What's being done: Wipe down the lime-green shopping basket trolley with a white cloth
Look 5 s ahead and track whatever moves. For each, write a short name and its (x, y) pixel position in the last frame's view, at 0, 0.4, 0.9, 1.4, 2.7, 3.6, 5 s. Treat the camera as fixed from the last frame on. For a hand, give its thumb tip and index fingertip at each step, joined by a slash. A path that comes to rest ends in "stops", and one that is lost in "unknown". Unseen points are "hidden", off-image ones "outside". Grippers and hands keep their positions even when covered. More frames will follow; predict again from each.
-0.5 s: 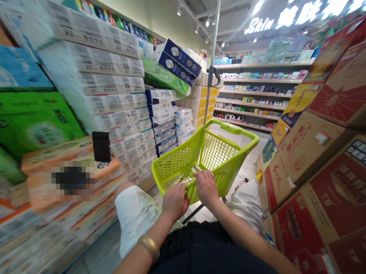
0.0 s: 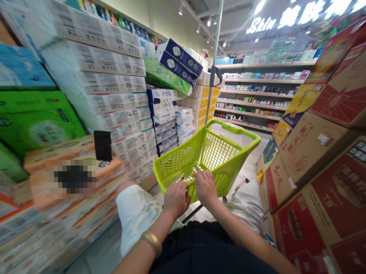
left hand: (185, 193)/(187, 187) (183, 191)/(185, 184) (181, 191)/(183, 185) (178, 190)/(179, 184) (190, 196)/(192, 179) stops
right hand: (197, 178)/(192, 177) (204, 172)/(200, 171) (205, 172)/(201, 171) (210, 171)/(205, 169) (210, 171)/(206, 169) (209, 171)/(204, 170) (207, 173)/(202, 171)

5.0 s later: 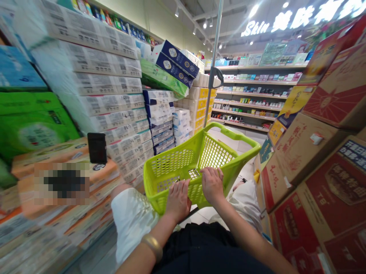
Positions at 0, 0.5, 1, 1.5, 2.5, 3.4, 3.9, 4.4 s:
left hand: (186, 198)/(190, 180) (186, 198)/(189, 180) (186, 198)/(189, 180) (185, 199)/(189, 181) (185, 199)/(189, 181) (185, 199)/(189, 181) (186, 199)/(189, 180) (180, 190)/(183, 176)
right hand: (204, 175)/(199, 173) (208, 172)/(203, 170) (209, 172)/(204, 169) (208, 174)/(202, 171) (204, 176)/(198, 173) (199, 179)/(193, 176) (201, 176)/(195, 174) (217, 164)/(212, 162)

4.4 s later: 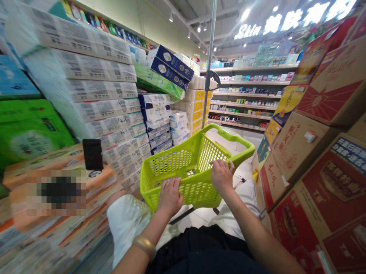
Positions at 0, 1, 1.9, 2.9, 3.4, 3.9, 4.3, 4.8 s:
small white cloth: hidden (207, 166) (208, 165) (213, 163) (216, 161) (215, 161) (218, 161) (222, 158)
left hand: (178, 193)/(181, 179) (191, 196)/(194, 174) stops
right hand: (215, 166)/(210, 164) (211, 169)/(205, 167) (211, 169)/(206, 166) (215, 166)/(210, 164) (218, 165)/(213, 162) (217, 166)/(212, 163) (219, 165)/(214, 162) (224, 161)/(220, 158)

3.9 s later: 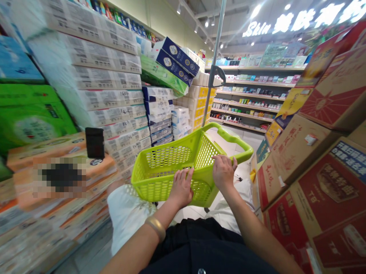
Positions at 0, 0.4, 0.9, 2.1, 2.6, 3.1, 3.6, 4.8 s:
lime-green shopping basket trolley: (191, 165) (191, 166) (191, 166) (193, 164) (201, 162) (196, 158) (194, 159) (185, 160)
small white cloth: (214, 158) (217, 157) (221, 155) (232, 154) (231, 157) (216, 159) (235, 162) (229, 161)
left hand: (189, 189)/(194, 169) (189, 190)/(193, 170) (189, 189)/(194, 169) (191, 185)/(195, 164) (190, 180)/(195, 162) (197, 171)/(200, 152) (218, 184)/(225, 160) (207, 186)/(215, 165)
right hand: (216, 162)/(211, 159) (218, 161)/(214, 158) (224, 158)/(219, 155) (235, 156)/(230, 154) (233, 159)/(230, 157) (216, 161)/(213, 157) (235, 163)/(230, 158) (230, 160)/(224, 158)

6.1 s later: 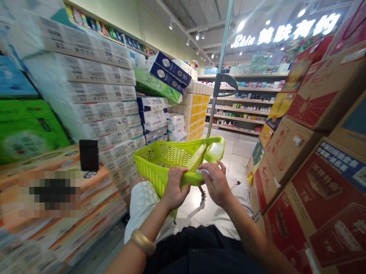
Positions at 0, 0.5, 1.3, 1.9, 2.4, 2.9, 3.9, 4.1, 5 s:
lime-green shopping basket trolley: (177, 165) (183, 166) (190, 166) stops
small white cloth: (202, 172) (211, 168) (193, 183) (203, 179) (206, 179) (201, 178) (209, 178) (194, 177) (225, 168)
left hand: (190, 183)/(189, 173) (184, 182)/(185, 177) (187, 178)/(191, 175) (190, 177)/(197, 175) (189, 177)/(196, 175) (188, 176)/(196, 173) (189, 174)/(199, 172) (189, 173)/(198, 172) (186, 178)/(194, 175)
right hand: (204, 172)/(198, 172) (209, 170)/(203, 169) (195, 192)/(185, 190) (206, 186)/(198, 184) (209, 183)/(202, 176) (203, 184)/(195, 180) (211, 180)/(207, 172) (195, 184)/(185, 180) (224, 170)/(224, 165)

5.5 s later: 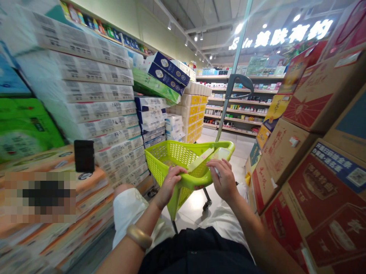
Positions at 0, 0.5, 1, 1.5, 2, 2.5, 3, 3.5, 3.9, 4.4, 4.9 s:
lime-green shopping basket trolley: (186, 166) (188, 166) (192, 164) (193, 163) (194, 164) (193, 164) (190, 165) stops
small white cloth: (216, 169) (216, 160) (213, 161) (212, 159) (207, 159) (201, 160) (196, 160) (201, 165) (208, 164) (204, 164) (204, 163)
left hand: (180, 177)/(186, 177) (165, 166)/(171, 174) (196, 184)/(196, 170) (192, 179)/(192, 166) (192, 181)/(192, 168) (191, 182)/(191, 168) (186, 182)/(186, 170) (184, 182)/(184, 170) stops
right hand: (212, 167)/(207, 167) (212, 157)/(207, 158) (210, 160)/(205, 157) (211, 158)/(206, 155) (201, 155)/(200, 159) (200, 155)/(200, 160) (196, 156)/(197, 161) (199, 165)/(196, 160) (207, 165)/(202, 160) (202, 164)/(198, 160) (200, 161)/(198, 159)

